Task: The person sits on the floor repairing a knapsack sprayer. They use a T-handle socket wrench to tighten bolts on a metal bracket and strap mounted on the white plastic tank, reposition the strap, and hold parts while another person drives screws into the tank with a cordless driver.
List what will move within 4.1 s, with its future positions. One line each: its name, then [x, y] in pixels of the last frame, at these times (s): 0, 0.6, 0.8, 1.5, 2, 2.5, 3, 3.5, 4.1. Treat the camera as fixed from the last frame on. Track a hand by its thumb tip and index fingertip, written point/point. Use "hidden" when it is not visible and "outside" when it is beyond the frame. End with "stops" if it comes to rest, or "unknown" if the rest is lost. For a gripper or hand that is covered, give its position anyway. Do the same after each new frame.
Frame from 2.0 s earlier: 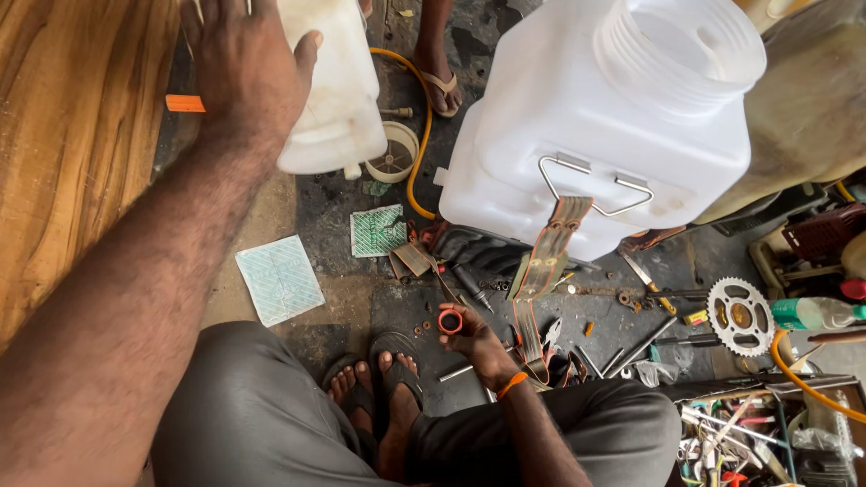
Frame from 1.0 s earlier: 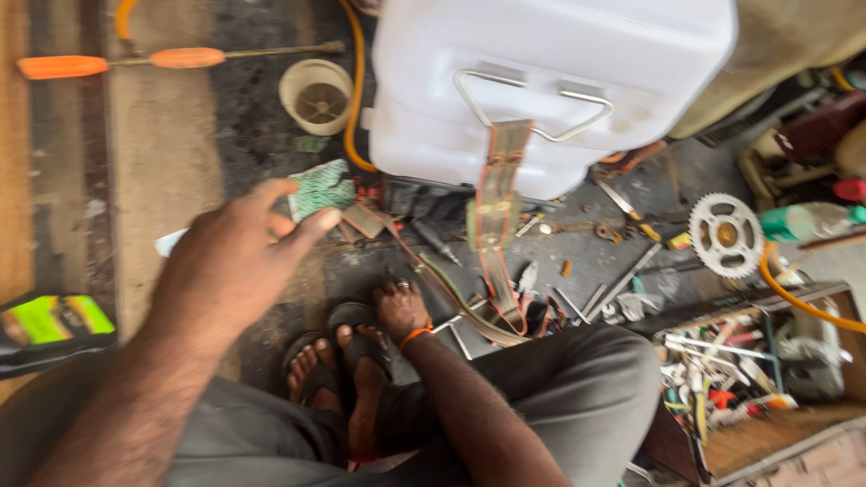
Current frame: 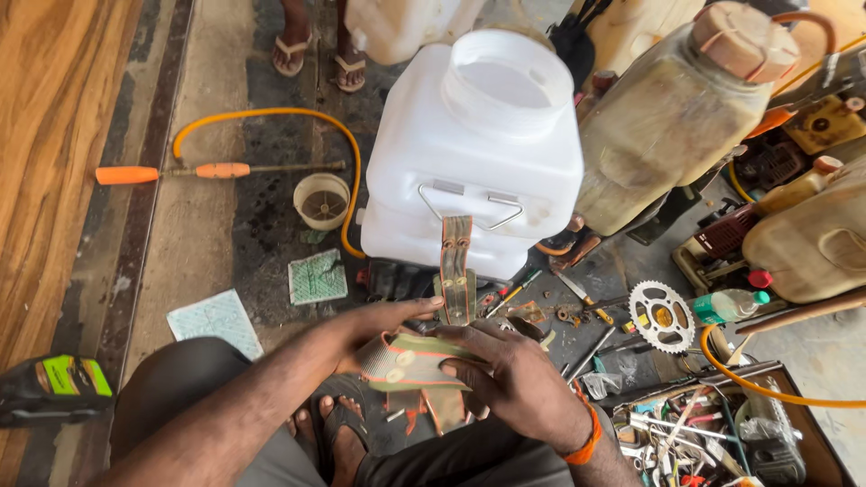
olive shoulder strap with orange edges: [422, 363] [277, 390] [223, 336] [226, 384] [367, 346] [483, 314] [572, 358] [576, 312] [630, 343]
olive shoulder strap with orange edges: [455, 284] [455, 284] [455, 284] [455, 284] [455, 284] [455, 284] [455, 284] [430, 289] [428, 307]
left hand: [429, 296]/[441, 334] [393, 280]/[352, 284] [261, 65]/[285, 123] unknown
right hand: [452, 366]/[443, 328] outside [382, 458]/[367, 458] [342, 328]/[327, 330] unknown

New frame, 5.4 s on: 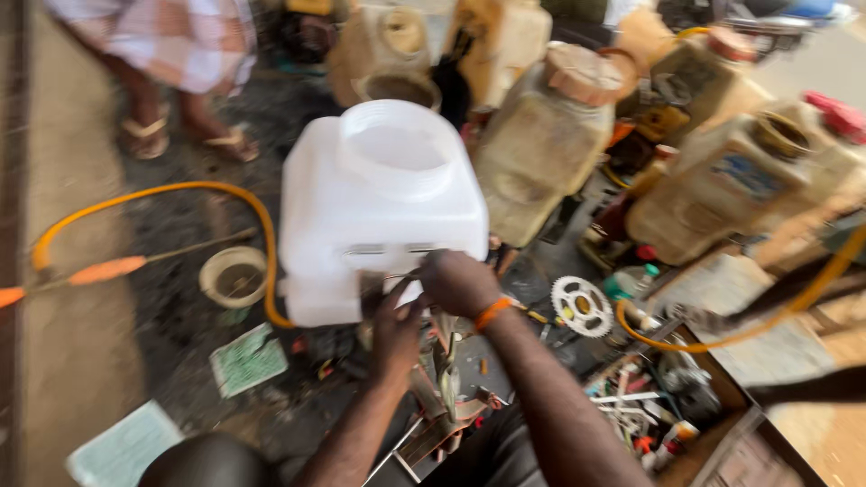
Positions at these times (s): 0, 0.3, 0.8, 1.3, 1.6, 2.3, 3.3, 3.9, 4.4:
olive shoulder strap with orange edges: [445, 345] [426, 330] [436, 335] [433, 341] [425, 348] [426, 336] [427, 337] [438, 336] [430, 331]
left hand: [421, 300]/[417, 278] [417, 286]/[416, 282] [423, 294]/[426, 296] [416, 295]/[420, 296] [421, 296]/[417, 292] [408, 295]/[420, 289] [417, 295]/[416, 293] [403, 287]/[415, 287] [405, 289]/[415, 287]
right hand: [420, 292]/[425, 277] [440, 294]/[448, 265] [444, 279]/[448, 271] [446, 291]/[435, 290] [438, 291]/[427, 289] [409, 304]/[425, 261] [422, 298]/[432, 281] [433, 299]/[436, 283] [429, 296]/[433, 280]

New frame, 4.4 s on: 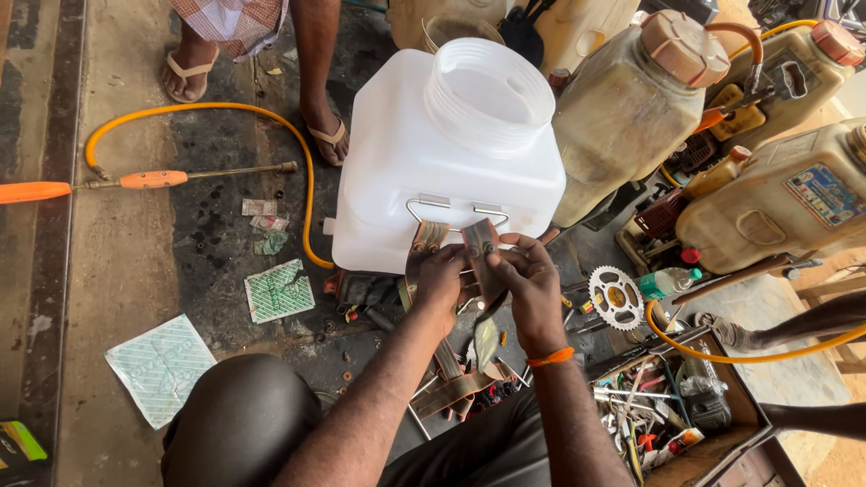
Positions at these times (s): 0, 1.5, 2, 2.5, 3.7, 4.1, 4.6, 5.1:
olive shoulder strap with orange edges: [490, 298] [481, 328] [485, 314] [481, 314] [473, 317] [467, 283] [462, 287] [465, 302]
olive shoulder strap with orange edges: [418, 264] [449, 327] [444, 331] [451, 332] [450, 344] [450, 242] stops
white plastic sprayer tank: [449, 160] [449, 160] [449, 160] [449, 160] [449, 160] [446, 177] [442, 170] [442, 170]
left hand: [469, 250]/[477, 250] [477, 240]/[479, 231] [473, 234]/[465, 210] [470, 279]/[485, 257] [473, 272]/[479, 278] [465, 261]/[468, 270] stops
right hand: [499, 262]/[504, 246] [503, 262]/[496, 260] [473, 251]/[459, 265] [495, 276]/[475, 256] [391, 381]/[392, 371] [334, 369]/[329, 362] [386, 352]/[367, 338] [495, 258]/[492, 259]

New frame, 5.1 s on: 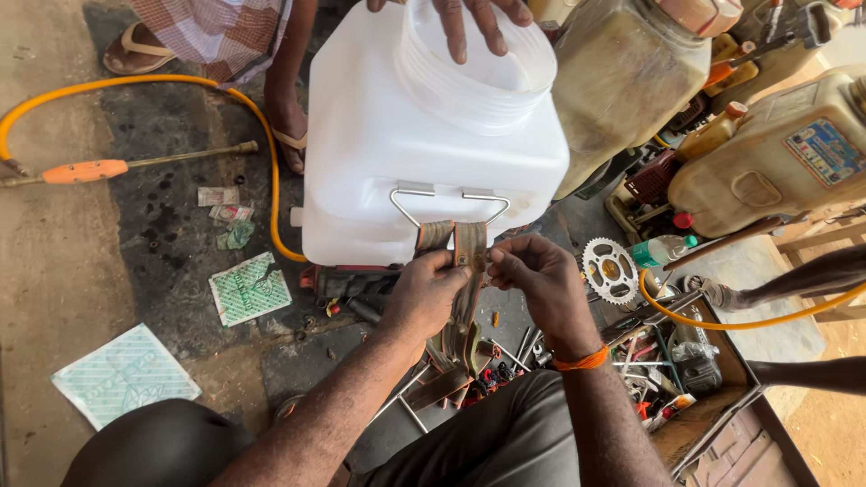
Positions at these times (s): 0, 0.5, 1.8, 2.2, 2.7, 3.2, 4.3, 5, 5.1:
olive shoulder strap with orange edges: [465, 308] [460, 306] [453, 299] [460, 324] [454, 329] [460, 322] [467, 308] [470, 317] [468, 316]
left hand: [465, 269]/[471, 269] [461, 270]/[467, 267] [456, 267]/[465, 262] [466, 276]/[473, 275] [465, 280]/[476, 275] [468, 274]/[470, 273] [468, 275]/[474, 275] [481, 279]/[477, 274] [480, 279]/[477, 274]
right hand: [498, 256]/[495, 256] [479, 264]/[484, 253] [336, 379]/[328, 359] [475, 280]/[475, 267] [462, 278]/[459, 261] [373, 374]/[372, 369] [381, 369]/[368, 366] [523, 283]/[512, 276] [510, 277]/[502, 266]

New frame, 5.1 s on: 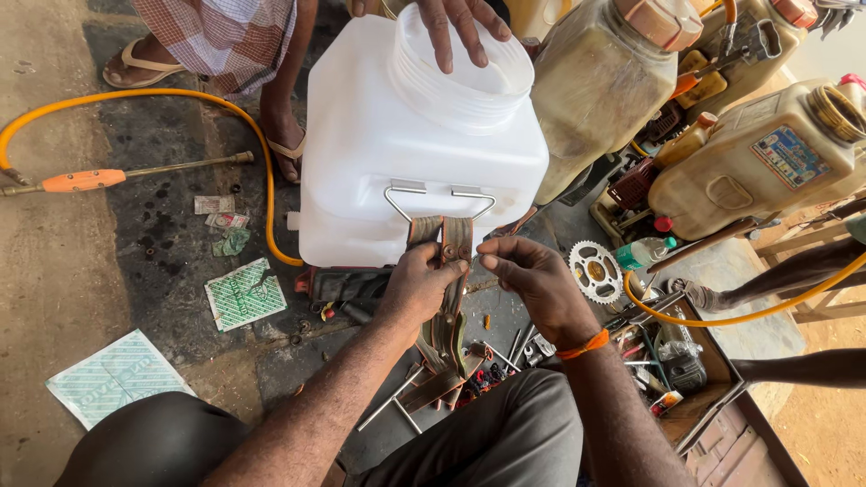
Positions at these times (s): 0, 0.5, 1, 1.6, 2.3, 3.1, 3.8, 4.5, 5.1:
left hand: [463, 265]/[461, 262] [463, 259]/[461, 256] [463, 260]/[457, 258] [462, 263]/[459, 259] [460, 261]/[452, 255] [460, 263]/[453, 259] [461, 261]/[447, 266] [458, 264]/[444, 257] [454, 260]/[442, 251]
right hand: [489, 261]/[483, 252] [466, 256]/[462, 241] [463, 256]/[460, 244] [454, 247]/[472, 244] [453, 249]/[464, 241] [458, 251]/[472, 249] stops

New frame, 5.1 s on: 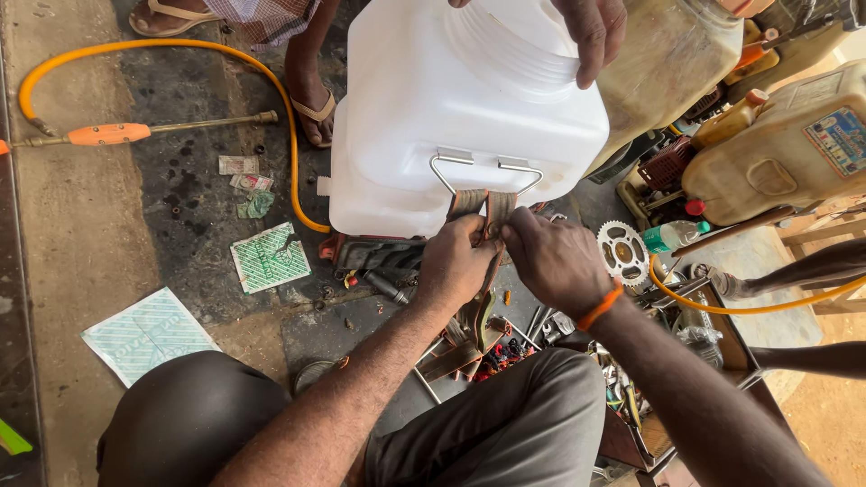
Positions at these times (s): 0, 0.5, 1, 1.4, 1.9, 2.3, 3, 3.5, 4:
right hand: [509, 233]/[522, 234] [505, 231]/[512, 232] [507, 228]/[520, 236] [508, 228]/[520, 234] [511, 240]/[517, 236] [537, 247]/[528, 251] [539, 232]/[533, 221] [505, 234]/[498, 216] [502, 239]/[499, 222]

